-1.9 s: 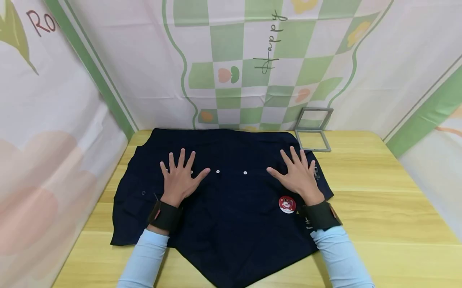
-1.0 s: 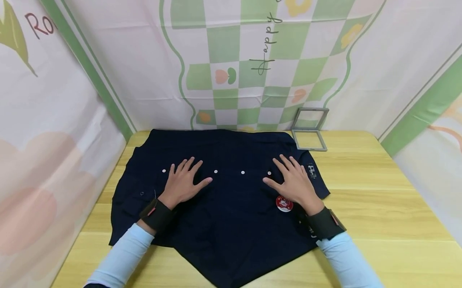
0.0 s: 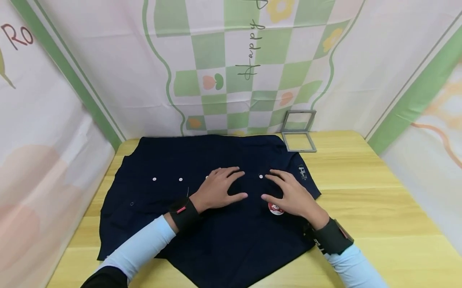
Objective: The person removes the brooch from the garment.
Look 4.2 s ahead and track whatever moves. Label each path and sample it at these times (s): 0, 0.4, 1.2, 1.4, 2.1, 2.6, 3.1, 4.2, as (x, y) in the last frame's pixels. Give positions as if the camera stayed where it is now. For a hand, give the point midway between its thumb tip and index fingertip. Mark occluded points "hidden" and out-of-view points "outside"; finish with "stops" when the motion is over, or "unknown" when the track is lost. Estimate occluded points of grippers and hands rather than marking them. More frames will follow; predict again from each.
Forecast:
left hand: (253, 185) (267, 194) (285, 193) (287, 196) (282, 207) stops
right hand: (273, 188) (279, 195) (282, 201) (281, 201) (282, 205) (282, 206) (282, 205) (283, 209)

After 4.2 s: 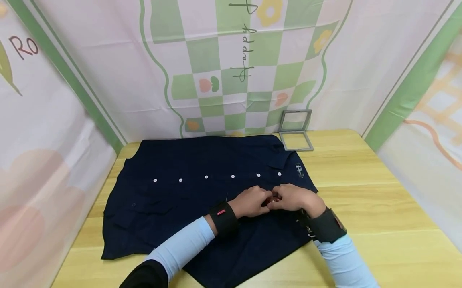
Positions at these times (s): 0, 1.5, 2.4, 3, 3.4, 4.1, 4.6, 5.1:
left hand: (279, 207) (273, 203) (275, 200) (275, 200) (273, 199) (273, 197) stops

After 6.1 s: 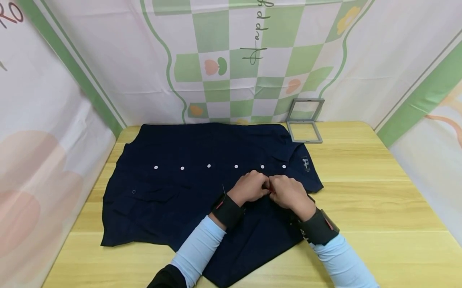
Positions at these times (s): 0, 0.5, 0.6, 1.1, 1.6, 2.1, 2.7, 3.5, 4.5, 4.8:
left hand: (277, 192) (277, 192) (277, 192) (277, 193) (276, 192) (281, 190) (286, 203) (285, 207) (279, 203) (279, 204)
right hand: (281, 194) (280, 194) (281, 194) (281, 195) (281, 187) (290, 176) (290, 184) (286, 197) stops

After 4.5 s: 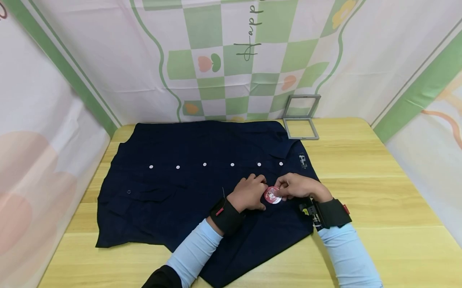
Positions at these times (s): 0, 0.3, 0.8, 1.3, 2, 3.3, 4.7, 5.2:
round red and white brooch: (273, 195) (273, 195) (275, 196) (276, 195) (278, 196) (232, 153) (225, 154) (223, 157)
left hand: (275, 201) (275, 202) (275, 201) (275, 200) (275, 199) (250, 180) (213, 159) (221, 162)
right hand: (285, 195) (285, 195) (287, 195) (287, 195) (290, 196) (243, 150) (237, 152) (235, 153)

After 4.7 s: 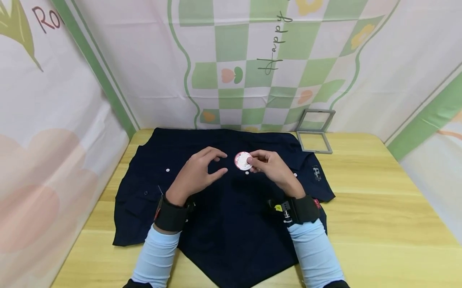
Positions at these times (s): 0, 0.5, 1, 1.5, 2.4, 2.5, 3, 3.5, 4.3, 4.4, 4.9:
round red and white brooch: (243, 161) (242, 164) (241, 167) (240, 170) (235, 164) (234, 163) (234, 162) (238, 161) stops
left hand: (234, 165) (241, 168) (244, 172) (245, 176) (241, 168) (240, 168) (240, 166) (238, 163) stops

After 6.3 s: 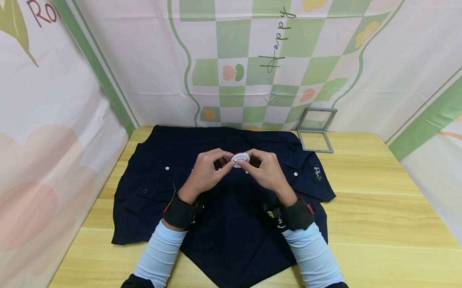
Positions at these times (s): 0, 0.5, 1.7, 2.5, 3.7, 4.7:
left hand: (242, 162) (241, 162) (242, 161) (243, 162) (243, 172) (240, 171)
right hand: (247, 161) (247, 160) (248, 160) (259, 161) (254, 167) (253, 168)

